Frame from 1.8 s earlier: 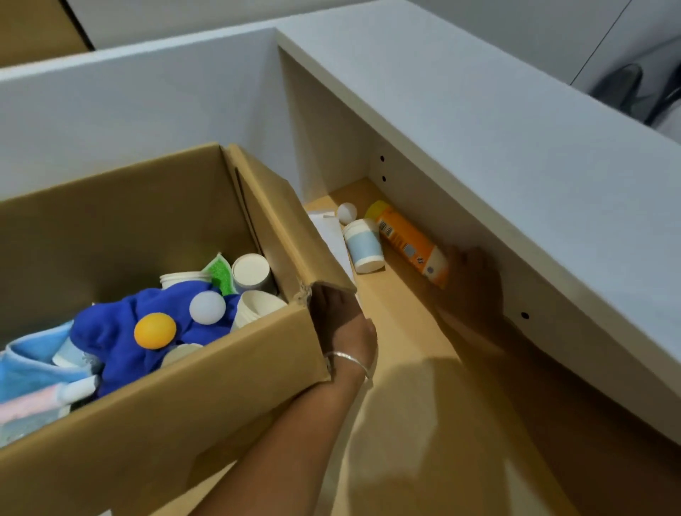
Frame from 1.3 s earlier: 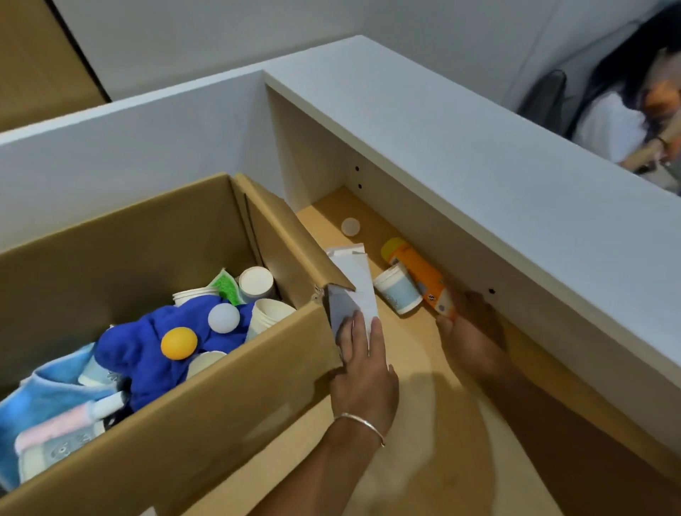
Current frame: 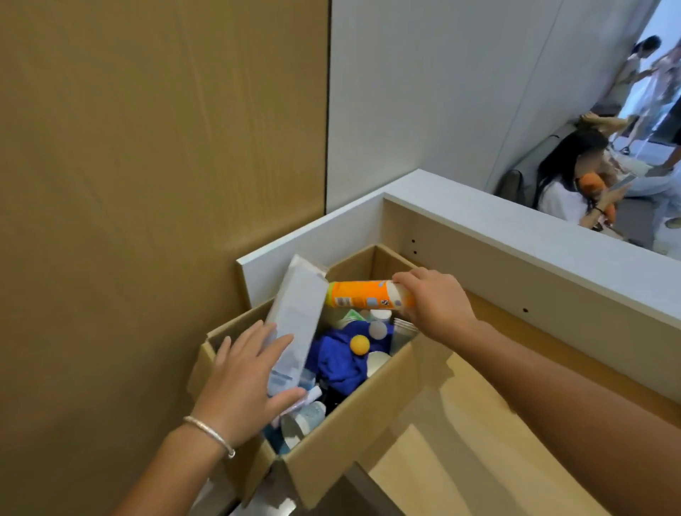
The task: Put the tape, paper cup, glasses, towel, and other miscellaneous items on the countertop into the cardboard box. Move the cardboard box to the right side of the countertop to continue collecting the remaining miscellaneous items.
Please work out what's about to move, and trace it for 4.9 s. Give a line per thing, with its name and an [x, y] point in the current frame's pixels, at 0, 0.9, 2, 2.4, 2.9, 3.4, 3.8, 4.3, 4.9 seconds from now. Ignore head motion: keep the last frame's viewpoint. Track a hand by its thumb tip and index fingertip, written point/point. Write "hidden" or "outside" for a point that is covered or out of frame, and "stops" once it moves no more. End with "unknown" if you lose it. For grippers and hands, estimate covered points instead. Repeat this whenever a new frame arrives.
open cardboard box: [325, 367] [337, 369] outside outside outside stops
orange bottle with yellow cap: [367, 295] outside stops
long white carton: [293, 325] outside stops
white ping-pong ball: [402, 321] [402, 321] [402, 321] [402, 321] [402, 321] [402, 321] [402, 321] [404, 328] [416, 341]
blue and white paper cup: [572, 378] [572, 378] [572, 378] [572, 378] [572, 378] [572, 378] [572, 378] [523, 320] [517, 335]
left hand: [304, 385]/[293, 329] [238, 376]/[233, 327] outside/[430, 448] outside/[581, 497] outside/[584, 441] [405, 338]/[396, 303] [405, 323]/[406, 294] [414, 335]/[422, 326] [427, 331]/[430, 319]
right hand: [398, 309]/[391, 274] [405, 387]/[415, 352] outside outside outside [571, 382]/[590, 352] [511, 342]/[536, 320] [508, 329]/[527, 303] [509, 346]/[518, 325]

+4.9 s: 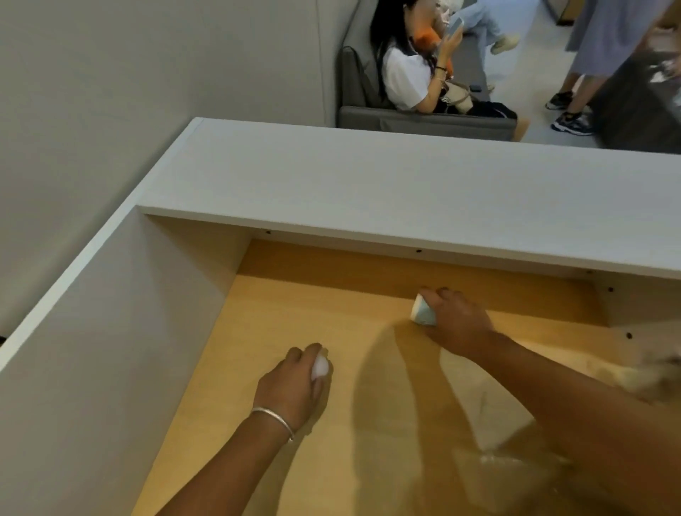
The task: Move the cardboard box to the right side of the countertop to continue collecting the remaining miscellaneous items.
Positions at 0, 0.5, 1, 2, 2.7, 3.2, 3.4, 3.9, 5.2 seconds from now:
white ping-pong ball: [318, 366] [529, 415] outside outside outside outside hidden hidden hidden
blue and white paper cup: [426, 311] outside outside [472, 386] [577, 396] outside outside outside hidden
left hand: [323, 370]/[320, 343] [575, 485]/[564, 437] outside [464, 386]/[427, 334] [537, 398]/[501, 344] outside outside outside outside
right hand: [421, 324]/[421, 289] [646, 474]/outside outside outside outside outside outside outside outside

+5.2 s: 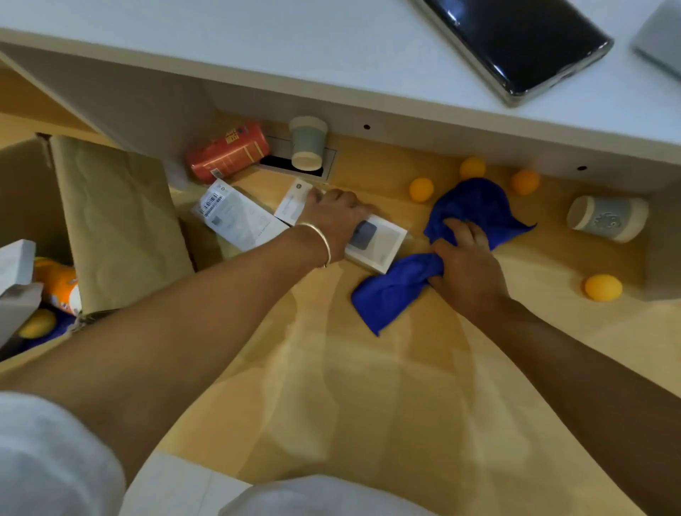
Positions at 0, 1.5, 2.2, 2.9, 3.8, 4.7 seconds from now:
white box with power bank picture: [346, 227] outside outside stops
dark blue towel: [447, 245] [52, 267] stops
white box with barcode label: [243, 218] [243, 218] [243, 218] [258, 237] outside outside
orange ping-pong ball: [421, 189] [421, 189] [421, 189] [413, 191] [207, 145] [90, 213]
orange ping-pong ball: [472, 168] [472, 168] [472, 168] hidden [231, 160] [89, 225]
left hand: [339, 245]/[371, 206] outside [282, 285]/[308, 233] [274, 269]/[298, 225] outside outside
right hand: [429, 272]/[436, 250] outside [407, 250]/[417, 199] [408, 210]/[417, 189] [103, 209]/[112, 160] outside

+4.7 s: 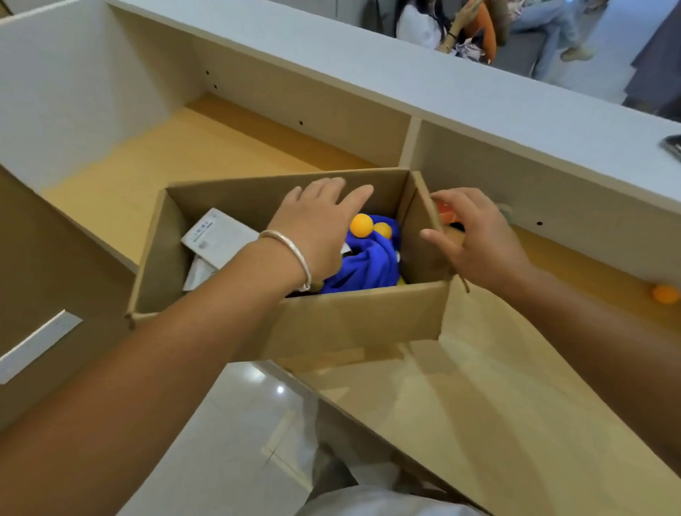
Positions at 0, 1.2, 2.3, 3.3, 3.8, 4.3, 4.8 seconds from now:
orange ping-pong ball: [665, 294] [665, 294] [665, 294] [665, 294] [665, 294] [670, 301] [634, 346]
orange ping-pong ball: outside outside outside outside outside outside [658, 373]
red cylindrical can: [446, 214] [450, 212] [288, 220] hidden hidden hidden hidden
blue and white paper cup: [503, 213] [493, 224] [371, 231] hidden hidden hidden hidden
left hand: [334, 241]/[365, 177] [444, 226]/[432, 204] [295, 243]/[262, 216] [667, 403]/[680, 359] outside [668, 305]/[671, 289] [642, 362]/[636, 332]
right hand: [424, 231]/[433, 195] [497, 236]/[495, 213] [401, 224]/[389, 206] outside outside outside [676, 386]/[674, 358]

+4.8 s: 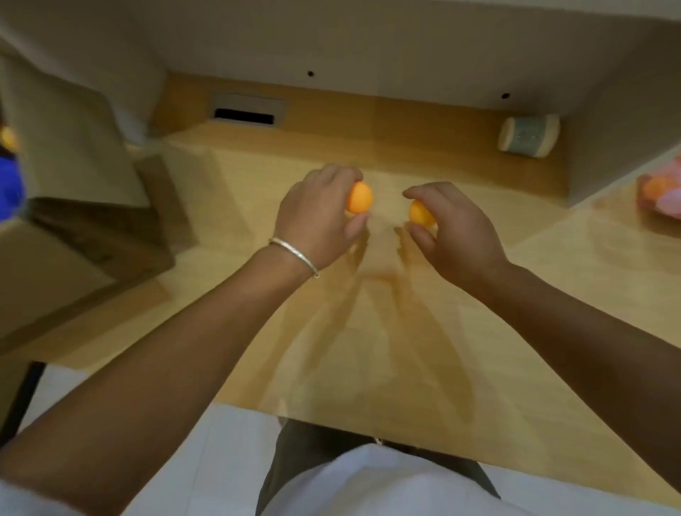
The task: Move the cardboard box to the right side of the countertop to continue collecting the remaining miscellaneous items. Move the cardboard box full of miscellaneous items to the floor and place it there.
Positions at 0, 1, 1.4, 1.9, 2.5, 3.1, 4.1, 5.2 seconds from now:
open cardboard box: [58, 213] [58, 213] [58, 213] [58, 213] [58, 213] [58, 213] [124, 198] [314, 249]
orange ping-pong ball: [359, 197] outside stops
orange ping-pong ball: [421, 213] [36, 200] stops
blue and white paper cup: [529, 136] [529, 136] [529, 136] [516, 138] [503, 163] [236, 128] outside outside
left hand: [365, 213]/[358, 179] outside [357, 168]/[357, 105] [471, 172]/[481, 119] [442, 183]/[452, 129] [142, 246]/[92, 148] outside outside
right hand: [409, 226]/[406, 193] [99, 159]/[97, 110] [446, 186]/[464, 144] [522, 168]/[533, 118] [499, 180]/[522, 142] [160, 176]/[180, 115] [76, 215]/[69, 170] [525, 513]/[512, 410]

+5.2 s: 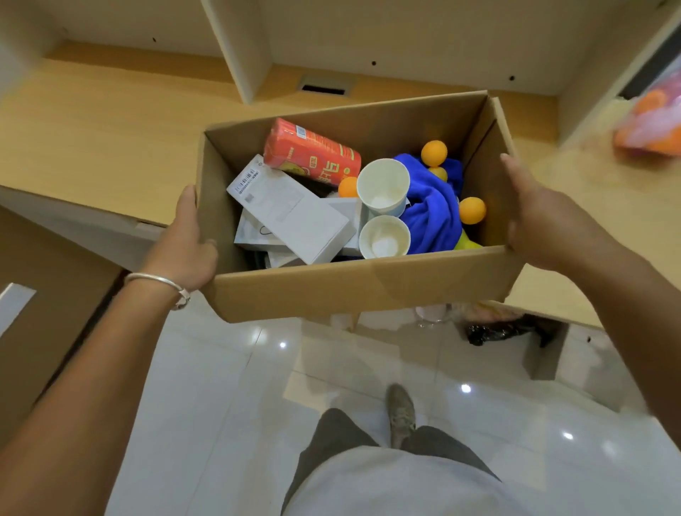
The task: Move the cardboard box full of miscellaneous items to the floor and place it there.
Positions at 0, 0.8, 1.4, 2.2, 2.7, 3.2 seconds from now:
open cardboard box: [356, 207] [447, 351] [617, 496] [538, 470] [487, 420] [470, 381]
left hand: [212, 240]/[200, 188] [333, 418]/[340, 388] outside [475, 490]/[475, 457] [438, 424]/[436, 404] [429, 387]/[429, 375]
right hand: [515, 227]/[505, 152] outside outside outside [597, 485]/[600, 450] [551, 428]/[553, 403]

